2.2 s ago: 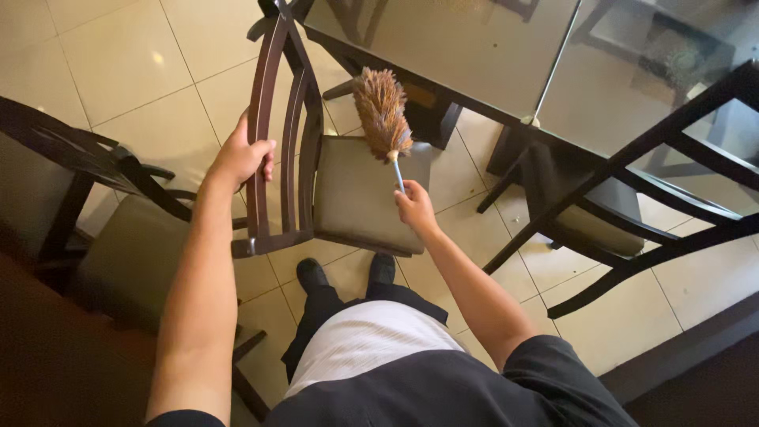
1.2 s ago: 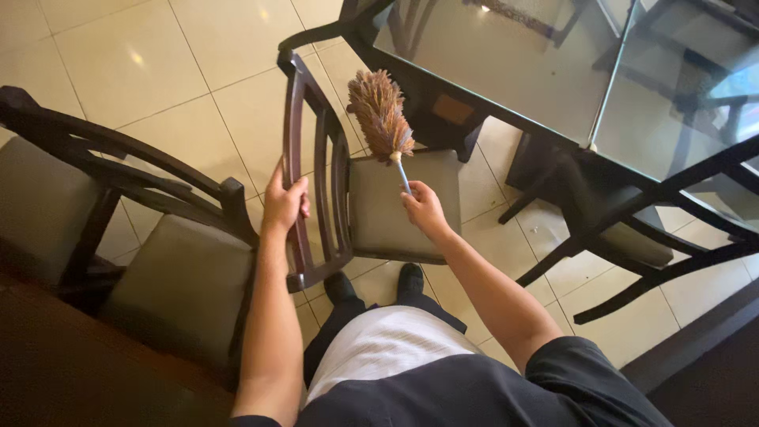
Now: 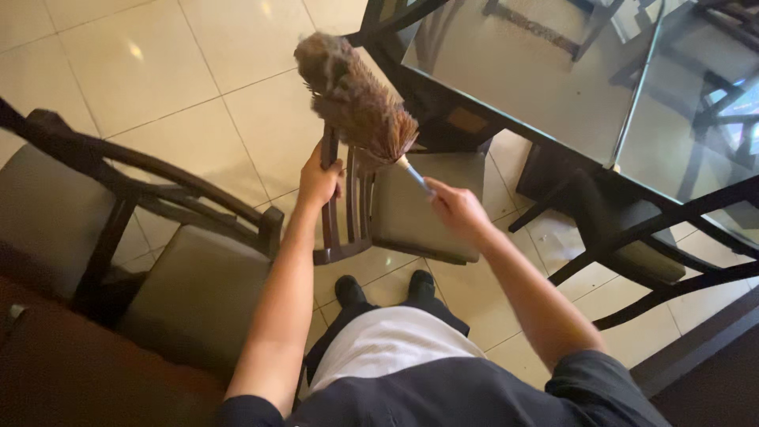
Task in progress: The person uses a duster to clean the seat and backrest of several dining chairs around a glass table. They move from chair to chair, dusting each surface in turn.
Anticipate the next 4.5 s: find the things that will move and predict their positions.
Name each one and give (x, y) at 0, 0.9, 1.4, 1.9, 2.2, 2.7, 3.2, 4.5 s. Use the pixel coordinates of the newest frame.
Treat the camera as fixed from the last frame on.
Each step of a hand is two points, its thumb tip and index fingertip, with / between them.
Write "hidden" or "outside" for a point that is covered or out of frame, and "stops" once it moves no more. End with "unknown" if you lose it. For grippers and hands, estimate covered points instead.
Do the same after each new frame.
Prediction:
brown feather duster: (362, 104) (331, 143) (359, 78) (345, 206) (378, 99) (350, 208) (360, 148) (346, 238)
left hand: (339, 163)/(330, 136) (315, 219)/(311, 203) (328, 250)/(310, 235) (329, 254)/(289, 245) (323, 255)/(283, 244) (330, 258)/(294, 239) (337, 272)/(308, 241) (315, 289)/(303, 262)
right hand: (431, 200)/(424, 179) (424, 208)/(399, 183) (425, 136)/(409, 123) (446, 227)/(421, 213) (429, 153)/(413, 132) (450, 234)/(429, 221) (430, 207)/(409, 190) (452, 268)/(433, 252)

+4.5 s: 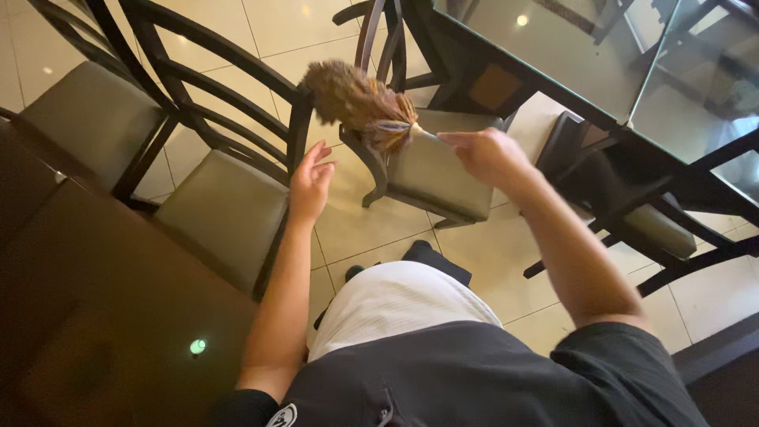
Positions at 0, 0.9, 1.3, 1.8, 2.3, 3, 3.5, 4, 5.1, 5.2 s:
brown feather duster: (365, 107) (360, 86) outside (363, 81) (355, 73) (377, 12) (359, 89) (370, 42) (362, 97) (377, 32)
left hand: (330, 168)/(322, 143) (330, 152)/(324, 133) (346, 140)/(337, 123) (345, 143)/(334, 126) (350, 139)/(343, 123) (344, 103)/(344, 85) (325, 96)/(330, 78) (327, 110)/(332, 92) stops
right hand: (460, 144)/(444, 131) (461, 84)/(444, 80) outside (461, 78)/(443, 71) (438, 128)/(425, 116) (424, 88)/(419, 83) (429, 163)/(421, 152) (404, 132)/(399, 120) (433, 169)/(427, 158) (438, 110)/(433, 103)

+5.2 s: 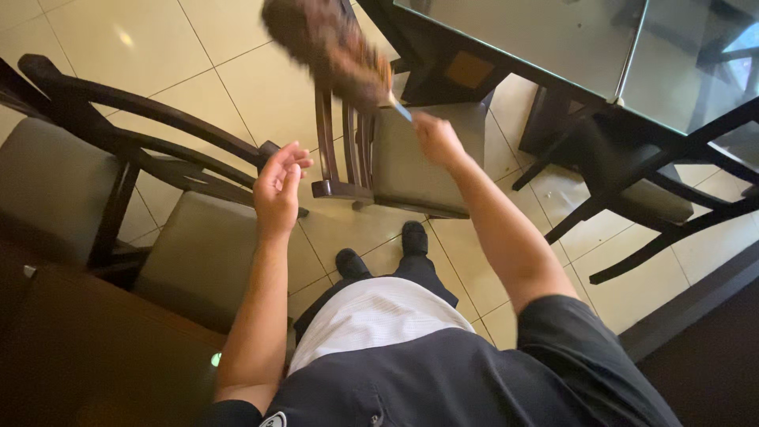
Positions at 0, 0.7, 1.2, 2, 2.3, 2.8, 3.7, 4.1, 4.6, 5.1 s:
brown feather duster: (338, 53) (329, 111) (323, 123) (334, 131) (375, 80) (346, 102) (352, 162) (353, 83) (350, 60) (349, 175)
left hand: (296, 168)/(297, 146) (281, 167)/(281, 145) (268, 178)/(268, 153) (285, 174)/(285, 153) (290, 172)/(287, 151) (318, 164)/(312, 142) (343, 196)/(332, 179) (337, 212)/(327, 192) (328, 230)/(321, 210) (326, 224)/(317, 204)
right hand: (419, 129)/(412, 120) (435, 144)/(412, 132) (424, 162)/(395, 149) (419, 202)/(408, 181) (439, 160)/(427, 141) (421, 137)/(413, 129) (427, 145)/(415, 143) (420, 124)/(414, 120) (434, 83)/(433, 86) (431, 179)/(417, 174)

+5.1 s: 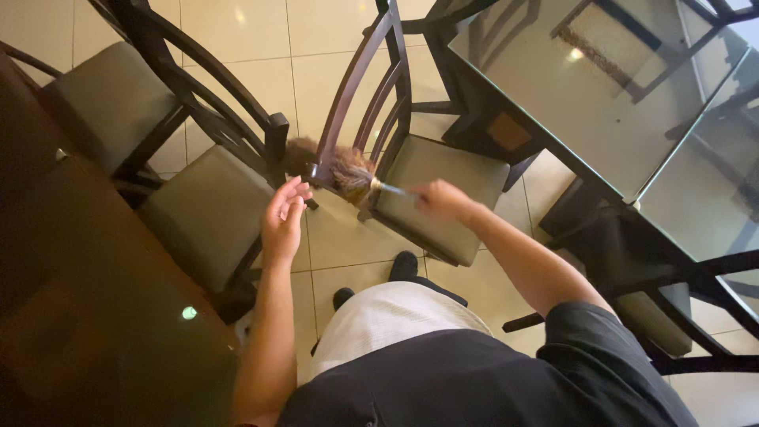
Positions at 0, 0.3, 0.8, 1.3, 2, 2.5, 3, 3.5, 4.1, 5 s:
brown feather duster: (344, 170) (396, 57) (351, 144) (361, 154) (375, 109) (388, 70) (341, 153) (390, 83) (388, 80) (402, 142)
left hand: (300, 199)/(300, 179) (322, 187)/(322, 166) (334, 168)/(333, 151) (355, 158)/(357, 140) (333, 105)/(343, 88) (327, 105)/(341, 89) (307, 115)/(321, 100) (313, 123)/(327, 108) (327, 127)/(338, 110) (384, 175)/(388, 159)
right hand: (417, 201)/(407, 192) (443, 126)/(444, 122) (433, 178)/(433, 176) (431, 187)/(425, 186) (420, 187)/(423, 182) (430, 149)/(431, 147) (403, 200)/(404, 200) (425, 157)/(427, 155) (449, 153)/(448, 145) (465, 190)/(462, 188)

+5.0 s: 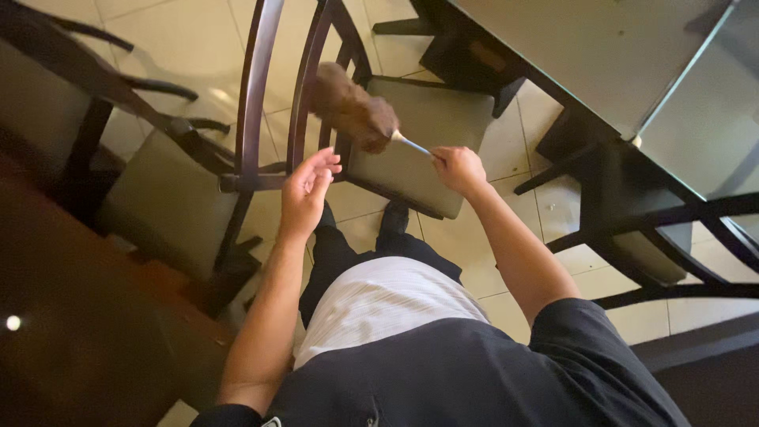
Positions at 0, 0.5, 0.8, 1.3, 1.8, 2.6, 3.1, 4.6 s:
brown feather duster: (356, 110) (349, 102) (331, 161) (351, 117) (325, 182) (341, 109) (369, 149) (368, 130)
left hand: (328, 172)/(331, 151) (321, 202)/(321, 182) (310, 212)/(310, 190) (283, 257)/(283, 236) (267, 281)/(266, 261) (289, 273)/(288, 253) (345, 245)/(342, 225) (341, 234)/(339, 218)
right hand: (435, 157)/(432, 153) (422, 154)/(427, 158) (416, 187)/(408, 181) (417, 184)/(413, 172) (391, 226)/(387, 216) (421, 177)/(412, 159) (448, 183)/(438, 174) (446, 196)/(439, 184)

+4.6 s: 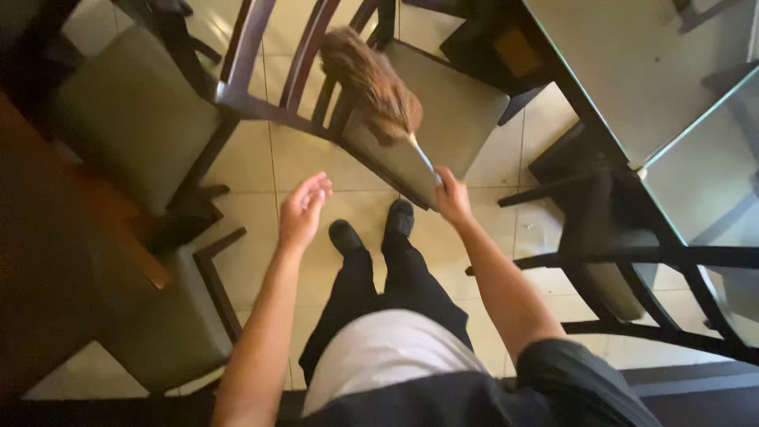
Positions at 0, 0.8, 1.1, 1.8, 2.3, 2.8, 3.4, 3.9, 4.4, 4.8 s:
brown feather duster: (377, 89) (394, 44) (350, 137) (346, 130) (404, 52) (370, 96) (380, 94) (393, 72) (461, 95) (383, 129)
left hand: (321, 191)/(323, 173) (344, 178)/(347, 164) (344, 186)/(348, 172) (350, 184)/(353, 171) (354, 190)/(357, 176) (350, 185)/(354, 172) (356, 186)/(359, 172) (362, 167)/(365, 153) (361, 157)/(365, 143) (368, 162)/(372, 148)
right hand: (439, 183)/(435, 168) (435, 126)/(430, 112) (411, 192)/(405, 185) (407, 170)/(396, 156) (442, 120)/(435, 104) (424, 167)/(420, 152) (437, 128)/(429, 117) (446, 108)/(431, 98) (462, 171)/(465, 154) (440, 191)/(432, 174)

